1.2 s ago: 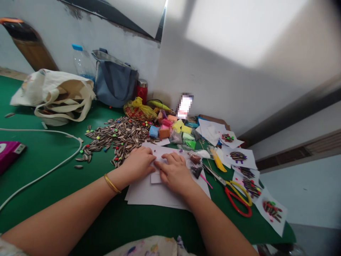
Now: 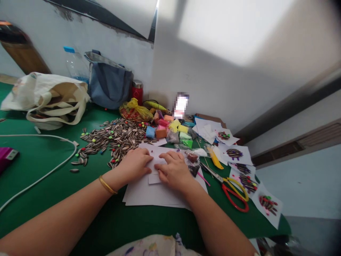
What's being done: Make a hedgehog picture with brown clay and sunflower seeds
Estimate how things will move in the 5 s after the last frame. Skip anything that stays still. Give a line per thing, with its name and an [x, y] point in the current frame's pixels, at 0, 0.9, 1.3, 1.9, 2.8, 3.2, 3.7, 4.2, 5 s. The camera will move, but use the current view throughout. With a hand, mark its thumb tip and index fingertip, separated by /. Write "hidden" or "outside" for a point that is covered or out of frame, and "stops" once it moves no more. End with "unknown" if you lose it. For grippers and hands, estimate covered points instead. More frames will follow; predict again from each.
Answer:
right hand: [158, 171]/[155, 168] [161, 170]/[155, 164] [160, 172]/[153, 165] [162, 170]/[153, 167] [162, 175]/[152, 174] [162, 175]/[154, 175] [162, 176]/[153, 176] [162, 176]/[152, 175] [177, 163]/[167, 156]

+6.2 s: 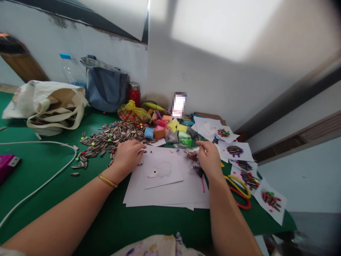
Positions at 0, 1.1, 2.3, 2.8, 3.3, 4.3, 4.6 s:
small clear plastic clay bag: hidden [182, 147] [175, 148] [165, 155] [167, 154] [165, 151] [165, 151]
left hand: [144, 150]/[146, 149] [153, 155]/[153, 156] [168, 149]/[168, 146] [162, 158]/[163, 155] [162, 158]/[163, 154] [163, 162]/[163, 160] [163, 163]/[162, 162]
right hand: [202, 146]/[196, 143] [188, 147]/[182, 145] [180, 153]/[179, 148] [168, 162]/[167, 148] [169, 160]/[168, 147] [163, 163]/[160, 157] [162, 164]/[161, 164]

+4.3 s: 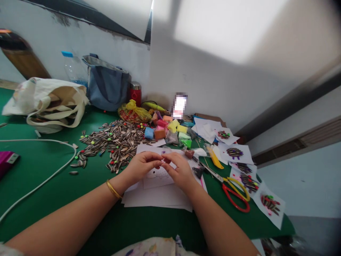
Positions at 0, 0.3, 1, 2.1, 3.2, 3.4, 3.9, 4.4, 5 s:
left hand: [163, 163]/[163, 160] [163, 163]/[162, 163] [154, 162]/[160, 158] [160, 163]/[161, 164] [156, 159]/[156, 162] [154, 157]/[150, 161] [149, 156]/[148, 157] [162, 162]/[161, 165] [162, 164]/[163, 160]
right hand: [163, 164]/[160, 158] [162, 165]/[161, 165] [167, 158]/[167, 160] [163, 162]/[161, 161] [164, 160]/[166, 160] [167, 157]/[165, 158] [167, 157]/[167, 157] [163, 161]/[164, 162] [162, 162]/[163, 165]

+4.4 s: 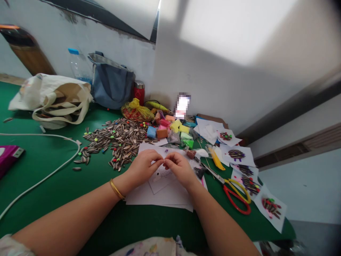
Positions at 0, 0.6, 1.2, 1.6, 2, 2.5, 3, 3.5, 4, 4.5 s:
small white card with hedgehog drawing: [163, 175] [163, 175] [163, 175] [163, 175] [159, 177] [156, 177] stops
small piece of pale pink clay: [164, 161] [165, 161] [164, 162] [171, 160] [168, 159] [164, 161] [165, 163] [165, 161] [165, 163] [168, 164]
right hand: [165, 160]/[166, 161] [165, 161]/[165, 164] [165, 164]/[165, 166] [173, 162]/[172, 163] [170, 162]/[167, 161] [166, 162]/[164, 161] [171, 167]/[164, 162] stops

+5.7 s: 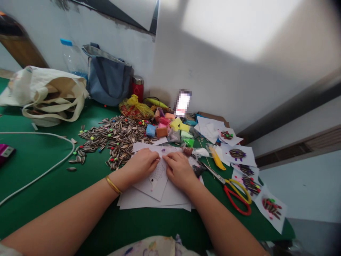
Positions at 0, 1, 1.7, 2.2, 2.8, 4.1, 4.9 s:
small piece of pale pink clay: [165, 161] [165, 163] [166, 167] [163, 170] stops
right hand: [168, 165]/[162, 158] [169, 169]/[163, 163] [167, 166]/[166, 168] [165, 171]/[164, 171] [171, 171]/[164, 169] stops

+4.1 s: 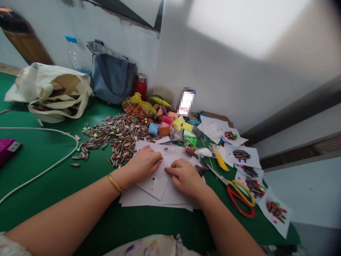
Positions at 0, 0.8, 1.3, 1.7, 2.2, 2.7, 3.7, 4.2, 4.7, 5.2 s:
left hand: [162, 162]/[162, 163] [161, 162]/[162, 163] [162, 167]/[166, 166] [161, 174]/[163, 175] [160, 174]/[162, 175] [162, 171]/[165, 172] [162, 168]/[164, 168] [162, 172]/[165, 173] [169, 168]/[166, 170] [162, 166]/[164, 163]
right hand: [173, 174]/[164, 171] [174, 172]/[165, 170] [173, 174]/[164, 171] [172, 179]/[166, 173] [175, 185]/[167, 170] [174, 181]/[167, 169] [175, 178]/[166, 169] [174, 178]/[166, 172] [169, 171]/[165, 166] [172, 160]/[169, 159]

